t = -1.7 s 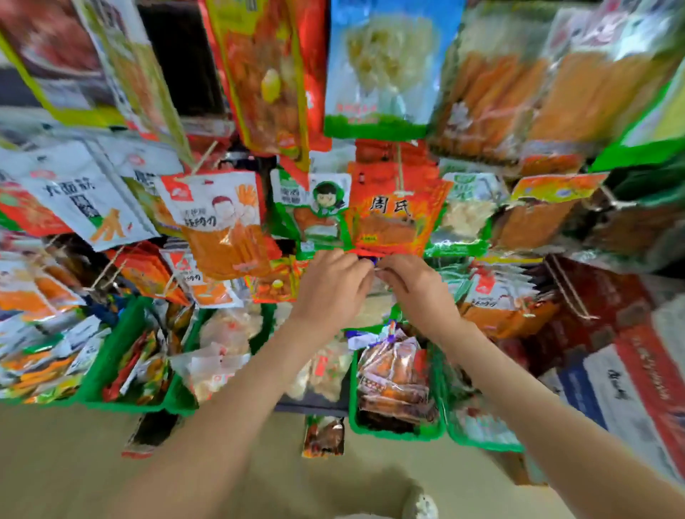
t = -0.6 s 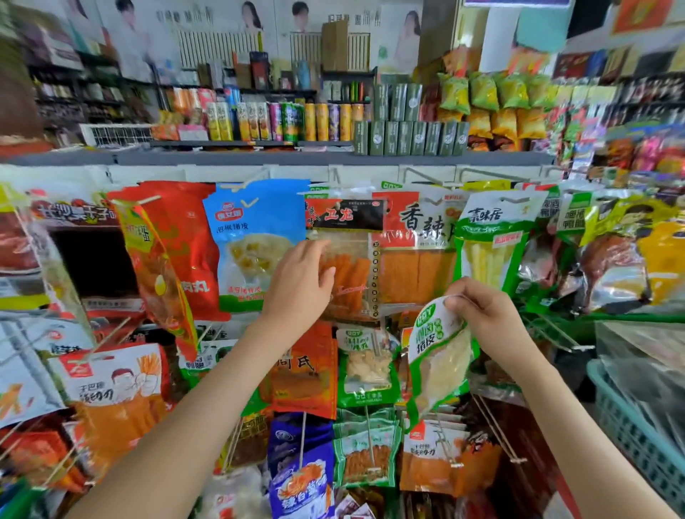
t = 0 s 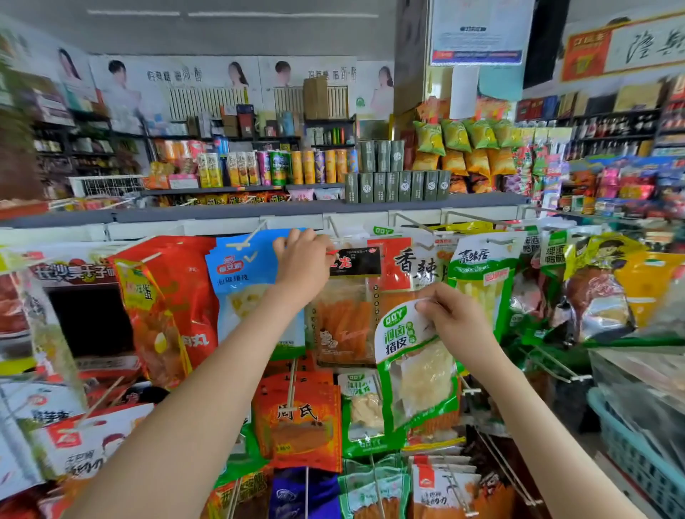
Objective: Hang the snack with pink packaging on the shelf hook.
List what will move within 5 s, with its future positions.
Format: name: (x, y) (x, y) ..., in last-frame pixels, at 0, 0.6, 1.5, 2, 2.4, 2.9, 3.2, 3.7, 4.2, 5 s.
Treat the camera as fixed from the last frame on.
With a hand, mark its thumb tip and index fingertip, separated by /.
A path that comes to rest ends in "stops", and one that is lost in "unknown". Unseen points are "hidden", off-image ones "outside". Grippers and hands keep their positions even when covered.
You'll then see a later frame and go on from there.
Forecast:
green and white pork skin snack packet: (420, 364) (417, 367) (341, 287) (334, 282) (335, 284) (335, 282) (330, 286) stops
clear spicy stick packet with black label: (345, 305) (330, 360) (314, 376) (316, 362) (314, 361) (325, 358) (343, 349) (341, 350) (342, 360) hidden
red and white spicy tofu slice packet: (412, 270) (412, 270) (412, 270) (412, 270) (412, 270) (412, 270) (402, 285) (406, 289) (422, 299) (359, 423)
left hand: (330, 247)/(329, 240) (315, 281)/(313, 286) (298, 294)/(302, 299) (305, 286)/(307, 287) (303, 284)/(305, 285) (319, 287)/(319, 288) (342, 287)/(344, 291) (334, 288)/(335, 292) (330, 296)/(339, 302) (346, 364)/(349, 362)
right hand: (422, 302)/(419, 311) (419, 297)/(417, 305) (352, 248)/(348, 253) (340, 244)/(343, 253) (341, 245)/(338, 258) (348, 244)/(346, 248) (425, 259)/(420, 259) (427, 245)/(422, 240) (447, 246)/(438, 245) (370, 368)/(353, 344)

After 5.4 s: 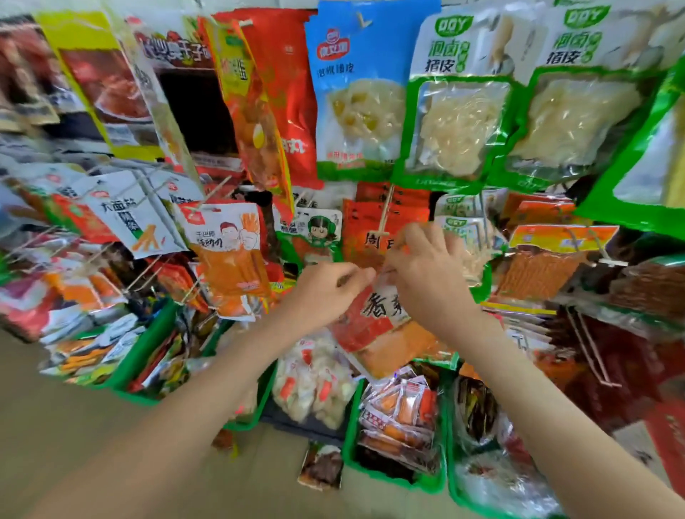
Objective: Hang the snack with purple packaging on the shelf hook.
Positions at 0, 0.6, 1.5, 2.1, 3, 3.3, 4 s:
clear spicy stick packet with black label: hidden hidden (252, 453) (229, 422) stops
red and white spicy tofu slice packet: (383, 326) (193, 397) hidden hidden hidden hidden hidden
yellow and orange egg snack packet: (252, 112) hidden hidden hidden (224, 106) (237, 110) (187, 258)
left hand: (380, 276)/(373, 295) (181, 381)/(194, 380) (244, 481)/(247, 480) (225, 385)/(225, 367) (182, 80)/(191, 69) (151, 35)/(159, 14) (159, 195)/(168, 200)
right hand: (400, 271)/(401, 274) (221, 377)/(220, 374) (278, 468)/(275, 467) (258, 401)/(256, 391) (212, 16)/outside (235, 23)/(253, 22) (178, 210)/(177, 210)

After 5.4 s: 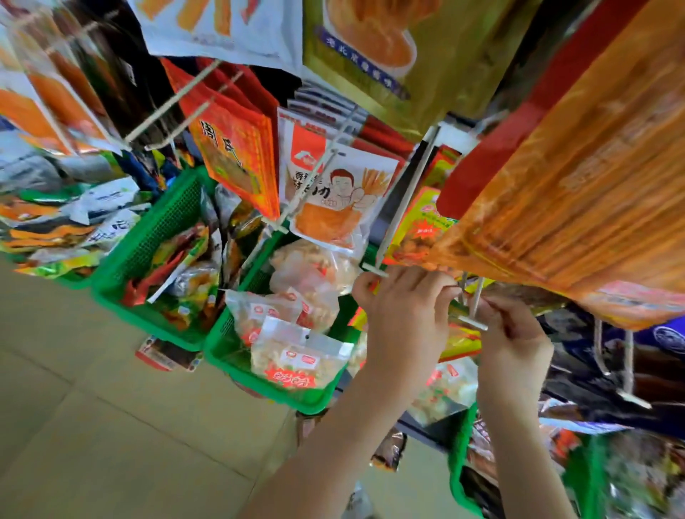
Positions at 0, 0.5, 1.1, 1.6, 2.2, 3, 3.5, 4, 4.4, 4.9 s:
yellow and orange egg snack packet: (449, 326) (448, 327) (444, 307) (452, 258) (442, 258) (442, 258) (442, 258) (442, 258) (442, 258) hidden
left hand: (452, 284)/(450, 290) (446, 282)/(442, 287) (447, 252)/(445, 254) (455, 243)/(445, 247) (410, 342)/(410, 297) outside/(4, 164) unknown
right hand: (478, 308)/(476, 303) (477, 300)/(469, 297) (485, 266)/(478, 267) (482, 259)/(474, 257) (448, 355)/(490, 318) (95, 226)/(114, 168) unknown

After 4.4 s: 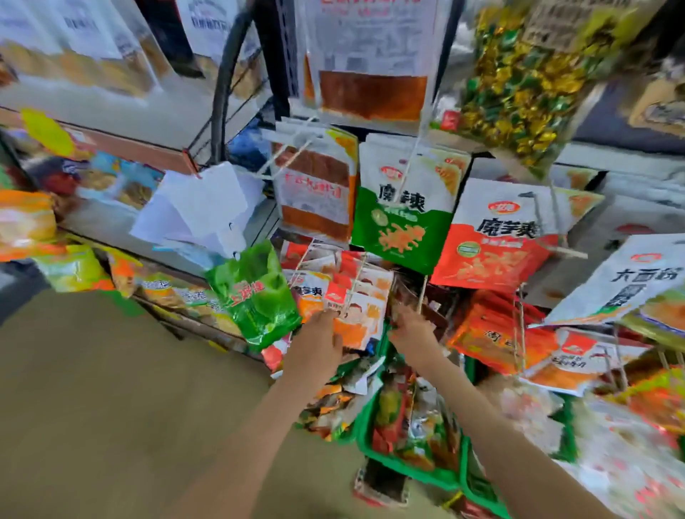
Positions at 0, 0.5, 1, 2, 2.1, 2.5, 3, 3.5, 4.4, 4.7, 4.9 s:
orange and white konjac snack packet: (308, 294) (308, 294) (303, 308) (305, 350) (309, 359) (354, 425) (378, 491) (394, 500) (384, 493) stops
left hand: (340, 325)/(337, 305) (301, 318)/(303, 290) (287, 317)/(287, 296) (285, 340)/(290, 328) (286, 351)/(291, 344) (328, 436)/(337, 427) outside/(370, 509) (377, 505)/(382, 477) (322, 288)/(313, 262) (293, 201)/(285, 182) (283, 185)/(284, 167)
right hand: (392, 331)/(395, 308) (323, 298)/(324, 276) (300, 288)/(300, 284) (300, 332)/(299, 334) (305, 336)/(307, 341) (357, 416)/(360, 420) (392, 500)/(388, 501) (399, 505)/(400, 476) (341, 277)/(343, 253) (335, 172)/(359, 130) (329, 152)/(333, 137)

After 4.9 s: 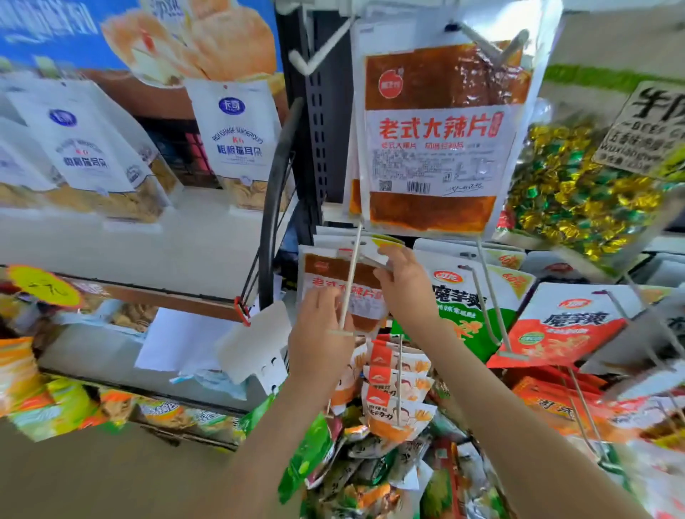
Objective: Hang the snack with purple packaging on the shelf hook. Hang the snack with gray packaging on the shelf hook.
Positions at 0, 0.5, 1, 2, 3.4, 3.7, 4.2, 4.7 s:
clear brown spicy sheet packet with white label: (348, 291) (352, 386) (385, 395) (435, 199) (420, 176) stops
left hand: (345, 317)/(342, 296) (325, 317)/(334, 306) (364, 287)/(358, 288) (415, 57)/(424, 27) outside outside outside outside
right hand: (381, 267)/(380, 250) (391, 318)/(371, 320) (405, 298)/(416, 301) (503, 25)/(504, 40) outside outside outside outside

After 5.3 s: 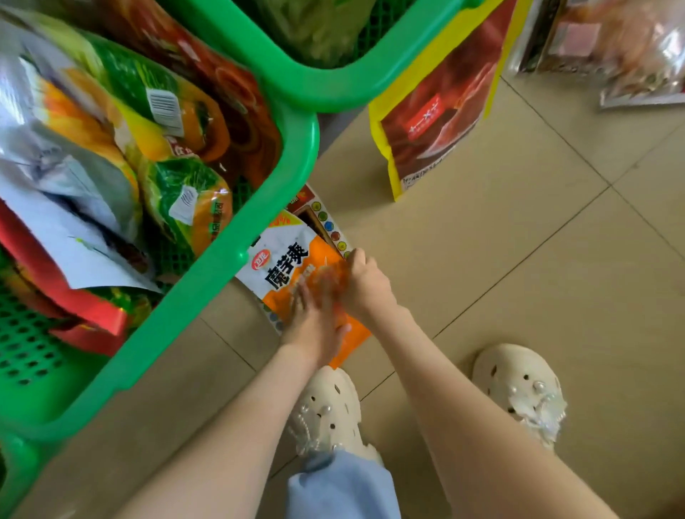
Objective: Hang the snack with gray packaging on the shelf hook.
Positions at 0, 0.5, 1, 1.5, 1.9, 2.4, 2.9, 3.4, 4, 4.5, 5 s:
orange and white konjac snack packet: (300, 280) (419, 287) hidden hidden hidden hidden hidden hidden hidden hidden hidden
left hand: (344, 311)/(318, 266) (407, 280)/(374, 206) unknown
right hand: (341, 283)/(350, 265) (520, 333)/(509, 341) unknown

